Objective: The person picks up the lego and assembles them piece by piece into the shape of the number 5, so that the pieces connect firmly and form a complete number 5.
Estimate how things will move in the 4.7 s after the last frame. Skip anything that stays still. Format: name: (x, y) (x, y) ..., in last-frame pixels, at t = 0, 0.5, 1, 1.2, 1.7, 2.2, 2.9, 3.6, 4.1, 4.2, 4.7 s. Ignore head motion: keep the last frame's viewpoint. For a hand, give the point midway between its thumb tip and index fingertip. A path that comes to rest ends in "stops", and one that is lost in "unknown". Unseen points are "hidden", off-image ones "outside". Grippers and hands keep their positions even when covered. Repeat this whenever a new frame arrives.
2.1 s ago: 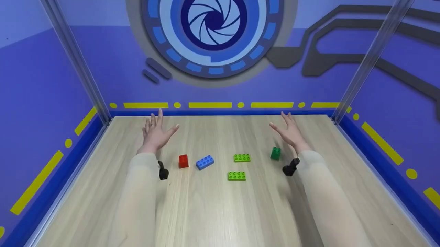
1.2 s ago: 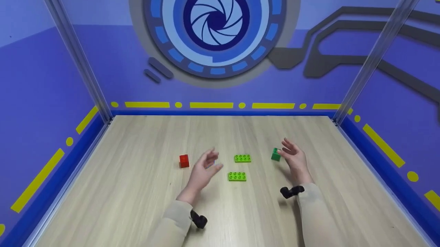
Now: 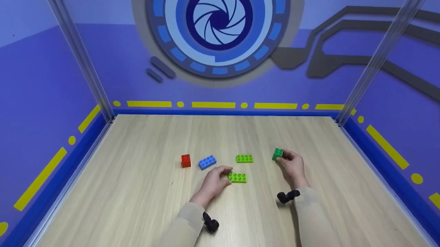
lime green flat lego plate: (237, 178) (232, 181) (231, 182) (230, 182) stops
dark green square lego brick: (278, 154) (261, 158) (239, 171) (237, 174) (237, 177) stops
right hand: (282, 156) (265, 159) (244, 172) (242, 175) (241, 178) stops

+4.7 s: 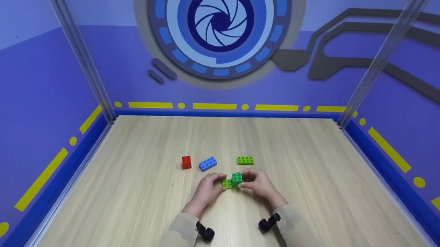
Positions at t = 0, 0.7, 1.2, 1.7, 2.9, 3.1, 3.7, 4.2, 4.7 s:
blue rectangular lego brick: (208, 164) (208, 164) (208, 164) (208, 164) (208, 163) (209, 163) (212, 163) (221, 166) (227, 171)
left hand: (229, 184) (228, 183) (228, 184) (229, 181) (211, 165) (211, 165) (214, 165) (220, 168) (226, 172)

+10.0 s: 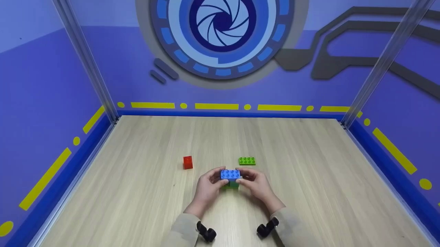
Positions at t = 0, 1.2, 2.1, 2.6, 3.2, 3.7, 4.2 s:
left hand: (229, 175) (227, 174) (217, 169) (204, 164) (188, 160) (186, 160) (190, 161)

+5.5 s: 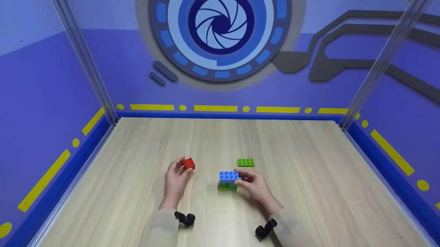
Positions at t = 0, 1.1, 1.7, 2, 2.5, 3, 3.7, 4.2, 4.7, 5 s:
red square lego brick: (189, 164) (199, 164) (209, 164) (215, 166) (221, 168) (224, 169) stops
left hand: (191, 165) (201, 166) (211, 166) (217, 167) (223, 169) (225, 170) stops

